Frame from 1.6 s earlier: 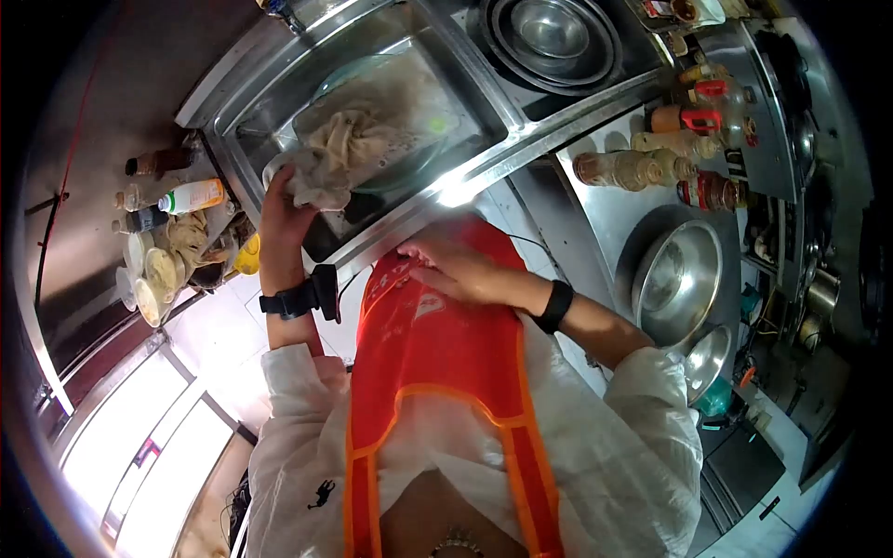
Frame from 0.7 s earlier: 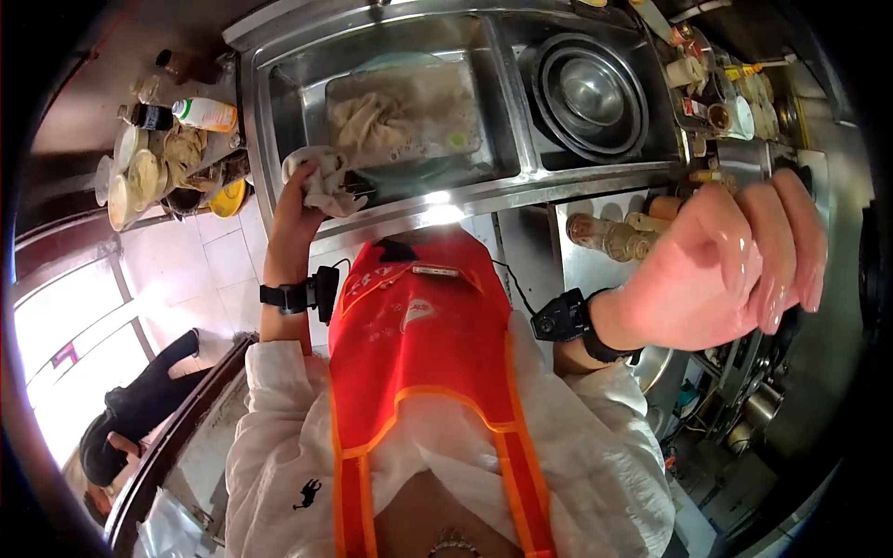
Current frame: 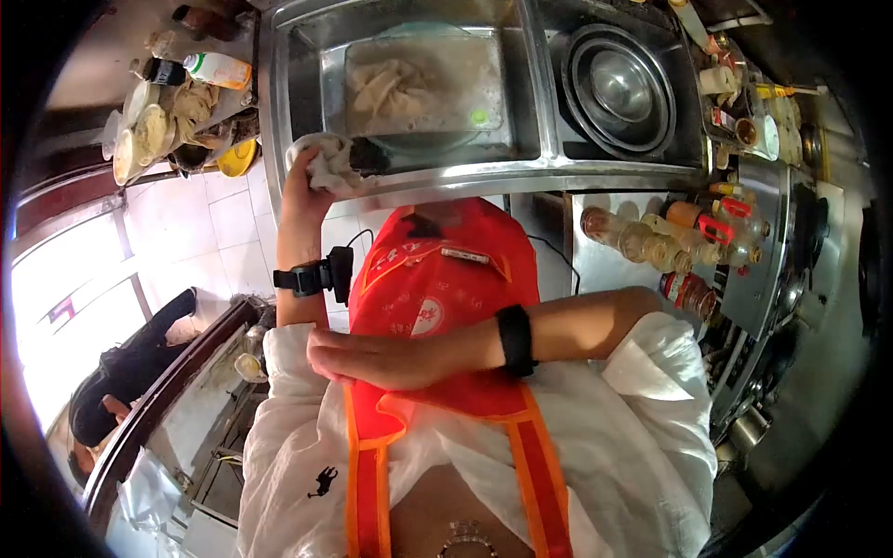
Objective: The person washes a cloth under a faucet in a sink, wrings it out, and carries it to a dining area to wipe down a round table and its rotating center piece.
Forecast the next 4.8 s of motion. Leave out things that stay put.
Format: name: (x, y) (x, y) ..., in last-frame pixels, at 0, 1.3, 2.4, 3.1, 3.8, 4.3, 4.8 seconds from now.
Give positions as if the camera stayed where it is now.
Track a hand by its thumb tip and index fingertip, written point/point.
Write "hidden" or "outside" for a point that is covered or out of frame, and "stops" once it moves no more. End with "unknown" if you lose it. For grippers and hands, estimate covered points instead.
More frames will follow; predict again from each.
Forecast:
white cleaning cloth: (331, 163) (240, 239) (343, 139) (338, 161) (346, 97) (330, 123) (314, 140)
left hand: (314, 148)/(326, 141) (217, 233)/(228, 219) (328, 118)/(340, 112) (325, 147)/(332, 135) (364, 122)/(336, 90) (343, 155)/(343, 155) (325, 166)/(322, 151)
right hand: (319, 361)/(312, 371) (293, 349)/(307, 352) unknown

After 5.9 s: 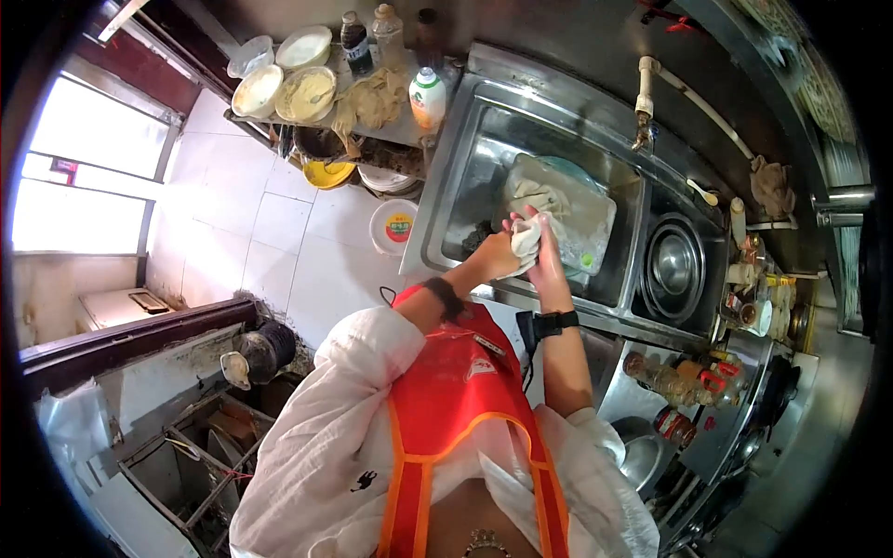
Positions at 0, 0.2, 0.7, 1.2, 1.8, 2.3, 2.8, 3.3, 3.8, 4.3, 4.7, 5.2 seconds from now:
white cleaning cloth: (526, 241) (530, 247) (507, 255) (461, 242) (291, 189) (138, 194) (115, 186) (107, 152) (131, 107) (149, 51) (171, 10) outside
left hand: (528, 257)/(528, 240) (528, 259)/(525, 247) (493, 276)/(492, 261) (430, 263)/(435, 247) (250, 234)/(257, 218) (157, 189)/(161, 176) (121, 182)/(126, 175) (110, 153)/(114, 147) (126, 116)/(125, 124) (140, 59)/(140, 64) (166, 13)/(165, 17) outside
right hand: (543, 216)/(524, 212) (544, 216)/(531, 220) (540, 235)/(518, 228) (495, 229)/(476, 220) (310, 164)/(308, 161) (127, 199)/(134, 193) (115, 178)/(118, 173) (109, 146)/(113, 145) (130, 93)/(130, 94) (161, 35)/(162, 35) outside outside

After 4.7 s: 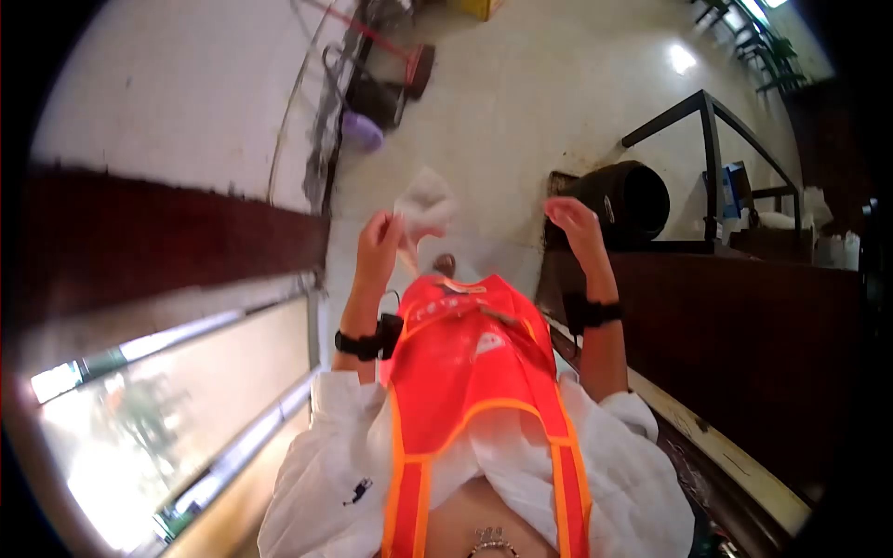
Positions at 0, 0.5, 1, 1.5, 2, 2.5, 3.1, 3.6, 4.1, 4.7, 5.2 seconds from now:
white cleaning cloth: (423, 209) (457, 92) outside outside outside outside outside outside outside outside outside
left hand: (400, 217)/(400, 232) (438, 66)/(438, 77) outside outside outside outside outside outside outside outside outside
right hand: (556, 211)/(550, 205) (665, 149)/(659, 143) (639, 33)/(634, 32) outside outside outside outside outside outside stops

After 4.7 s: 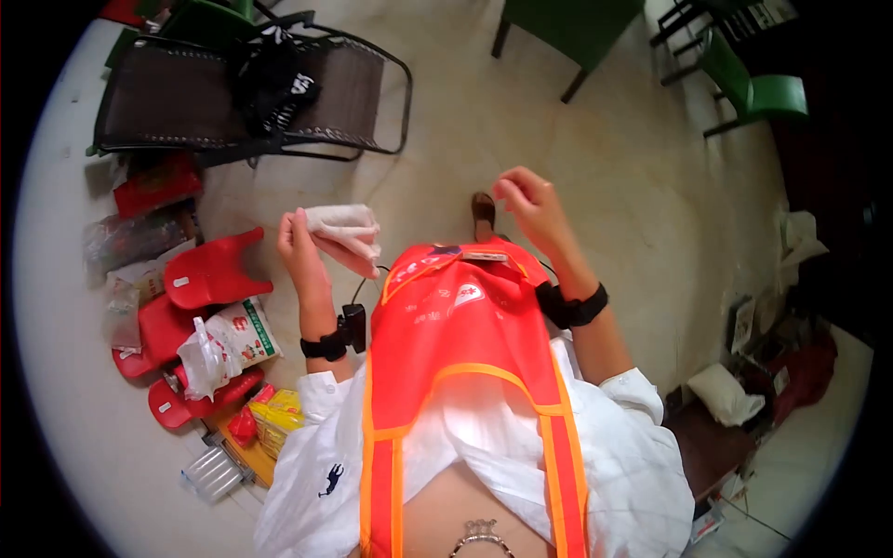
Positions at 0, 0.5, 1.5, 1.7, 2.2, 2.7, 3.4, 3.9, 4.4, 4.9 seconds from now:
white cleaning cloth: (343, 234) (315, 90) outside outside outside outside outside outside outside outside
left hand: (294, 212)/(305, 227) (273, 97)/(282, 105) outside outside outside outside outside unknown
right hand: (502, 184)/(498, 188) (507, 47)/(507, 58) unknown

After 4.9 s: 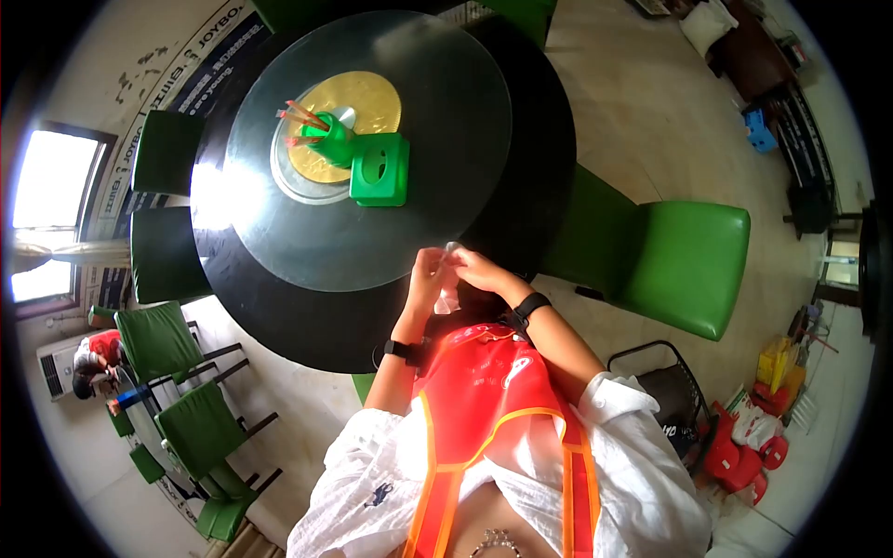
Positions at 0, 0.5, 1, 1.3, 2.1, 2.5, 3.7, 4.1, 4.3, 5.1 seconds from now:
white cleaning cloth: (446, 283) (439, 258) (458, 244) (438, 269) (456, 247) (450, 238) (429, 267) (428, 252) (426, 257) (406, 294)
round glass turntable: (357, 137) (357, 137) (357, 137) (359, 143) (331, 151) (315, 186) (315, 191) (310, 187) (312, 184) (318, 185)
left hand: (445, 264)/(442, 253) (396, 291)/(383, 266) (395, 289)/(383, 258) (397, 294)/(391, 257) (406, 287)/(401, 260) (419, 283)/(403, 255) (371, 285)/(340, 282) (372, 305)/(328, 286) (373, 306)/(326, 287) unknown
right hand: (457, 269)/(442, 259) (449, 264)/(437, 239) (466, 222)/(480, 218) (445, 248)/(448, 247) (476, 206)/(478, 204) (448, 206)/(447, 201) (428, 248)/(430, 237) (443, 214)/(441, 210) (430, 235)/(431, 228) (393, 285)/(393, 278)

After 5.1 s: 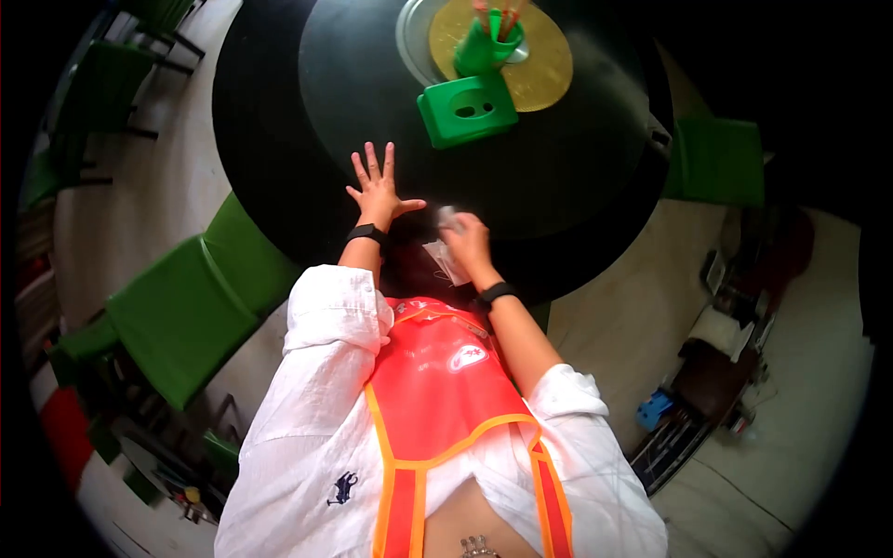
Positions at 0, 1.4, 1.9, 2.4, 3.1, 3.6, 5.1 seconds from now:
white cleaning cloth: (446, 244) (450, 230) (454, 234) (456, 248) (438, 242) (472, 259) (457, 231)
right hand: (449, 226)/(455, 221) (440, 242)/(439, 220) (447, 249)/(444, 228) (453, 246)/(449, 228) (445, 247)/(430, 224) (490, 255)/(483, 233) (445, 242)/(441, 217)

